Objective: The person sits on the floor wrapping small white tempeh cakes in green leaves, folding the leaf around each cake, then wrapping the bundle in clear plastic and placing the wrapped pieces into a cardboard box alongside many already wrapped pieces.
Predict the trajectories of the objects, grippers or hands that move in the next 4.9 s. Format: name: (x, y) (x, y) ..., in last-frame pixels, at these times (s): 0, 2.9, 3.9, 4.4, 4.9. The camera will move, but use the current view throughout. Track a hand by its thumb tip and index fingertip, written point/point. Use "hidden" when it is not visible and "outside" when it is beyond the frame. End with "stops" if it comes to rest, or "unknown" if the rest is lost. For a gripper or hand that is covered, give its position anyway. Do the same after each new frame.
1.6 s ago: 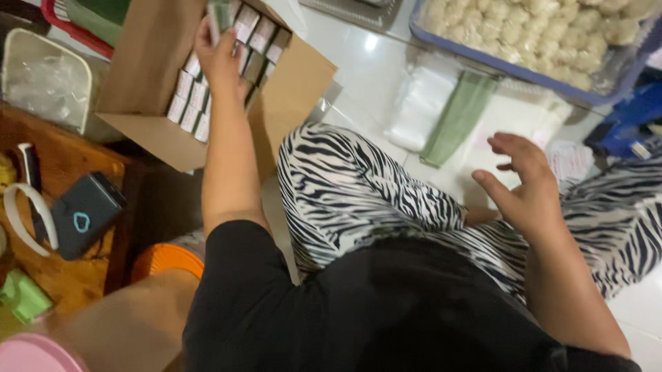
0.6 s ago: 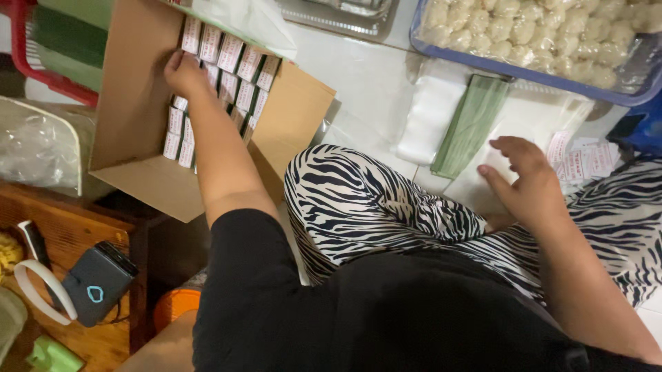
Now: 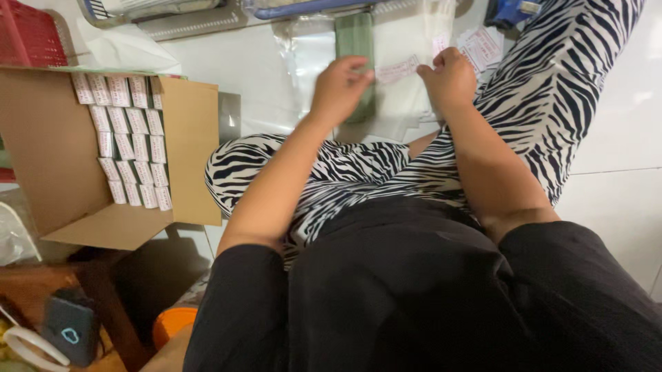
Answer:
small white tempeh cake: hidden hidden (414, 131) (411, 132) (423, 143)
translucent plastic sheet: hidden outside (423, 158) (417, 152) (421, 131)
left hand: (364, 73)/(354, 54) (327, 34)/(331, 28) (392, 107)/(424, 92) (387, 109)/(423, 89) (418, 152)/(423, 115)
right hand: (415, 68)/(436, 64) outside (446, 115)/(431, 104) (441, 184)/(442, 183) (445, 130)/(451, 121)

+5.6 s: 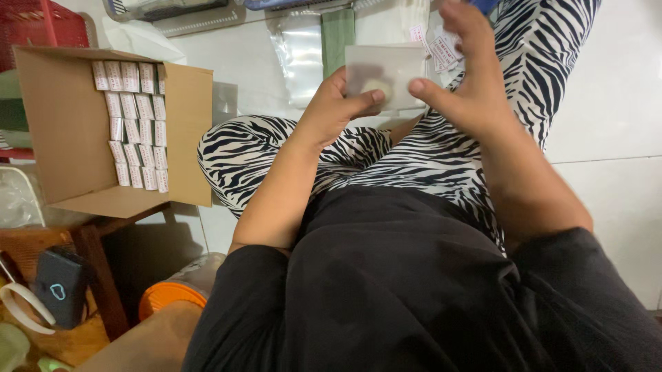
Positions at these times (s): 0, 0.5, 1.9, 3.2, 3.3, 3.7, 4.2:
small white tempeh cake: (374, 92) (377, 89) (382, 44) (377, 60) (377, 60) (393, 65) (398, 67)
translucent plastic sheet: (385, 76) (365, 76) (386, 42) (378, 54) (379, 54) (390, 63) (398, 70)
left hand: (379, 94)/(379, 74) (372, 78)/(376, 71) (382, 50)/(379, 35) (371, 60)/(384, 42) (367, 59)/(380, 42) (352, 48)/(356, 52) (333, 38)/(321, 39)
right hand: (412, 88)/(438, 27) (381, 74)/(379, 66) (413, 27)/(412, 21) (400, 69)/(385, 44) (400, 75)/(385, 49) (391, 77)/(394, 58) (401, 67)/(398, 62)

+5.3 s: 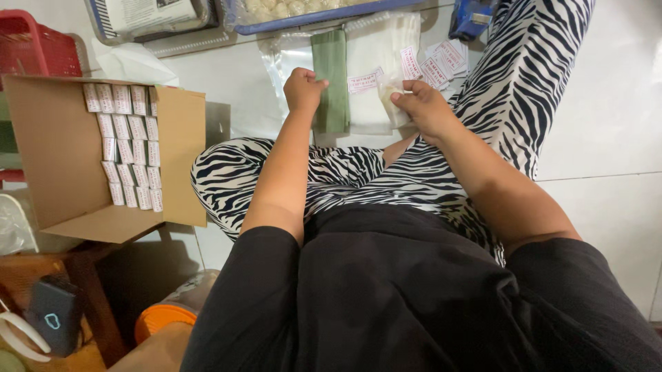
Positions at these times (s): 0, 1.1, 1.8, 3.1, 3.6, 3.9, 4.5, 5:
small white tempeh cake: (393, 98) (354, 92) (358, 112) (348, 122) (349, 127) (345, 126) (360, 125) hidden
translucent plastic sheet: (393, 101) (352, 86) (357, 108) (346, 117) (350, 123) (349, 122) (360, 117) hidden
green leaf strip: (331, 82) (359, 135) (355, 151) (341, 173) (342, 185) (339, 187) (349, 149) (349, 148)
left hand: (331, 77)/(313, 70) (340, 99)/(345, 86) (332, 110)/(358, 100) (351, 130)/(359, 117) (352, 142)/(359, 119) (347, 141)/(357, 116) (360, 135)/(366, 110) (360, 125)/(369, 112)
right hand: (396, 96)/(393, 88) (356, 97)/(359, 76) (362, 116)/(369, 100) (363, 138)/(369, 142) (368, 142)/(372, 137) (369, 158)/(341, 167) (361, 167)/(352, 152) (360, 143)/(385, 105)

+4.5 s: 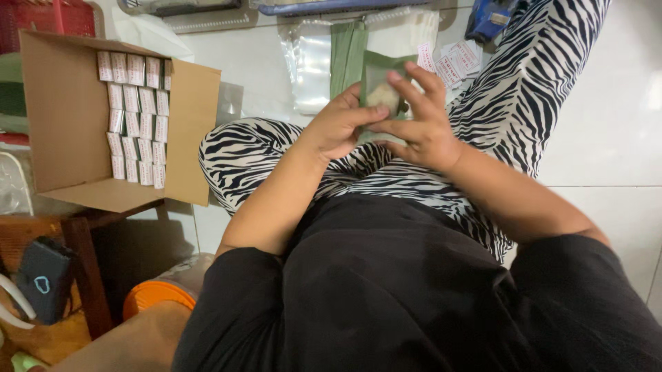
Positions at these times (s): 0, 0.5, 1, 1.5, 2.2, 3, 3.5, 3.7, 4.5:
green leaf strip: (385, 95) (388, 93) (385, 111) (388, 113) (374, 105) (375, 82) (374, 80) (376, 81) (384, 78)
left hand: (382, 108)/(389, 85) (383, 97)/(392, 87) (382, 113)/(384, 107) (380, 120)/(384, 108) (361, 101)/(370, 90) (374, 102)/(367, 69) (368, 89)/(369, 68) (368, 88)/(372, 71) (313, 57)/(286, 50)
right hand: (379, 141)/(373, 123) (383, 113)/(411, 76) (398, 104)/(398, 107) (396, 112)/(389, 106) (387, 131)/(369, 109) (382, 97)/(393, 62) (383, 84)/(376, 72) (382, 74)/(372, 71) (389, 77)/(382, 72)

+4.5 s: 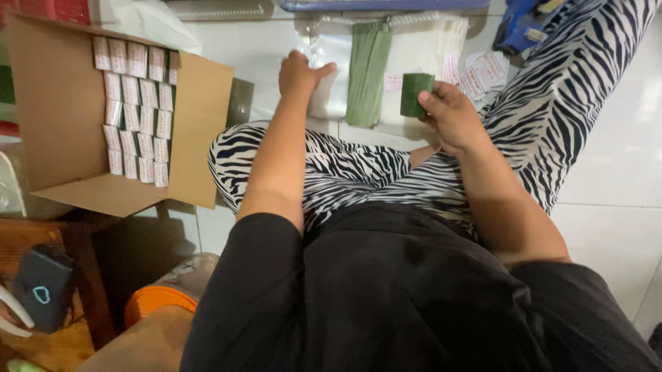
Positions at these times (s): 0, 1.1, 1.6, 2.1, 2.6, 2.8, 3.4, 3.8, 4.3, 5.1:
green leaf strip: (416, 95) (405, 107) (411, 113) (407, 116) (417, 127) (418, 129) (419, 126) (413, 123) (399, 119) (344, 84)
clear glossy plastic wrapper: (327, 70) (335, 71) (335, 84) (376, 112) (412, 127) (416, 128) (417, 125) (411, 122) (398, 118) (348, 82)
left hand: (336, 62)/(307, 52) (323, 55)/(327, 49) (345, 119)/(337, 98) (377, 120)/(381, 96) (411, 126)/(399, 109) (411, 124)/(400, 108) (414, 133)/(409, 110) (411, 135)/(408, 112) (400, 130)/(400, 108) (345, 85)/(332, 67)
right hand: (422, 95)/(414, 88) (411, 106)/(405, 102) (418, 113)/(411, 109) (418, 113)/(409, 111) (426, 130)/(415, 122) (443, 127)/(421, 124) (430, 130)/(420, 121) (424, 131)/(410, 123) (411, 123)/(396, 116) (414, 78)/(419, 60)

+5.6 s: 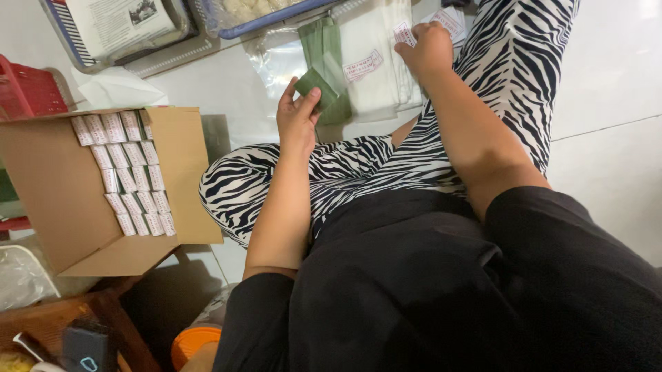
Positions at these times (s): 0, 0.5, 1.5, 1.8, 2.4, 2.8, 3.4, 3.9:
green leaf strip: (316, 90) (318, 91) (328, 94) (328, 95) (327, 95) (326, 98) (347, 113) (360, 116)
clear glossy plastic wrapper: (322, 84) (325, 82) (332, 92) (331, 92) (331, 89) (330, 91) (347, 113) (360, 116)
red-printed white paper label: (404, 35) (401, 39) (348, 79) (338, 91) (331, 97) (331, 98) (351, 114) (358, 119)
left hand: (314, 92)/(297, 78) (316, 94)/(298, 81) (326, 98)/(307, 77) (330, 99)/(307, 75) (329, 101)/(304, 77) (329, 101)/(306, 76) (349, 115)/(343, 101) (361, 119)/(349, 99)
right hand: (392, 44)/(412, 28) (393, 46)/(408, 29) (353, 81)/(358, 77) (345, 93)/(349, 90) (335, 101)/(339, 94) (344, 93)/(332, 85) (377, 84)/(364, 48) (369, 119)/(365, 102)

